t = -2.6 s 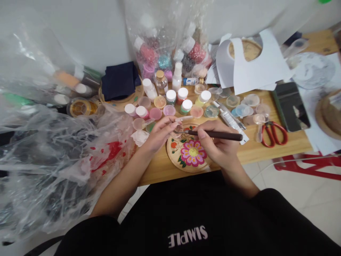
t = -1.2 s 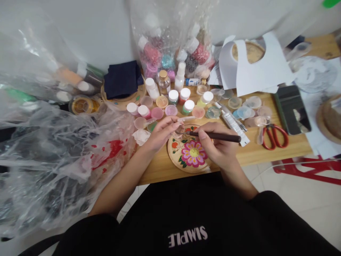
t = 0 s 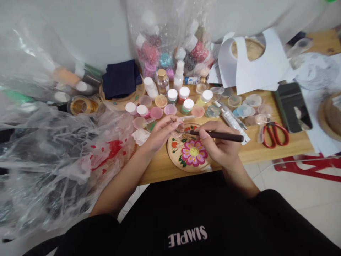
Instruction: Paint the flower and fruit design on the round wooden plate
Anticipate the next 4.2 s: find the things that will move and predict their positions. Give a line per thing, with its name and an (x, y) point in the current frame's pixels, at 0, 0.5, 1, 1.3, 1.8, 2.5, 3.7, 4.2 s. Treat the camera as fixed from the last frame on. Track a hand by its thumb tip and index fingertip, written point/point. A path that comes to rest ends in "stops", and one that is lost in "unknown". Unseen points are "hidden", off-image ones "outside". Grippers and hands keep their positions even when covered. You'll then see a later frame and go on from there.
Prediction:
palette knife with dark wooden handle: (209, 134) (213, 132) (211, 126) (212, 125) (217, 124) (222, 133) stops
right hand: (197, 133)/(195, 136) (201, 129)/(199, 132) (204, 120)/(201, 126) (209, 117)/(207, 125) (216, 116)/(215, 124) (221, 126)/(223, 132) (218, 127)/(218, 133) (219, 128)/(219, 133)

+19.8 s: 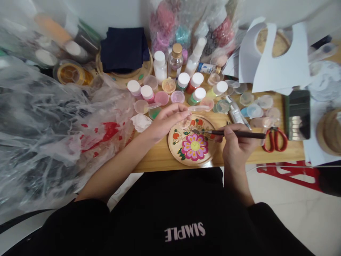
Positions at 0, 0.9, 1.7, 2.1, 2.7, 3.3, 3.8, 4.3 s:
palette knife with dark wooden handle: (226, 133) (231, 133) (240, 134) (245, 135) (231, 127) (226, 124) (228, 126) (223, 125)
right hand: (224, 126)/(221, 132) (229, 126)/(226, 131) (240, 128)/(237, 133) (252, 127)/(245, 134) (230, 117)/(225, 124) (224, 116)/(215, 124) (227, 117)/(216, 125) (221, 117)/(213, 125)

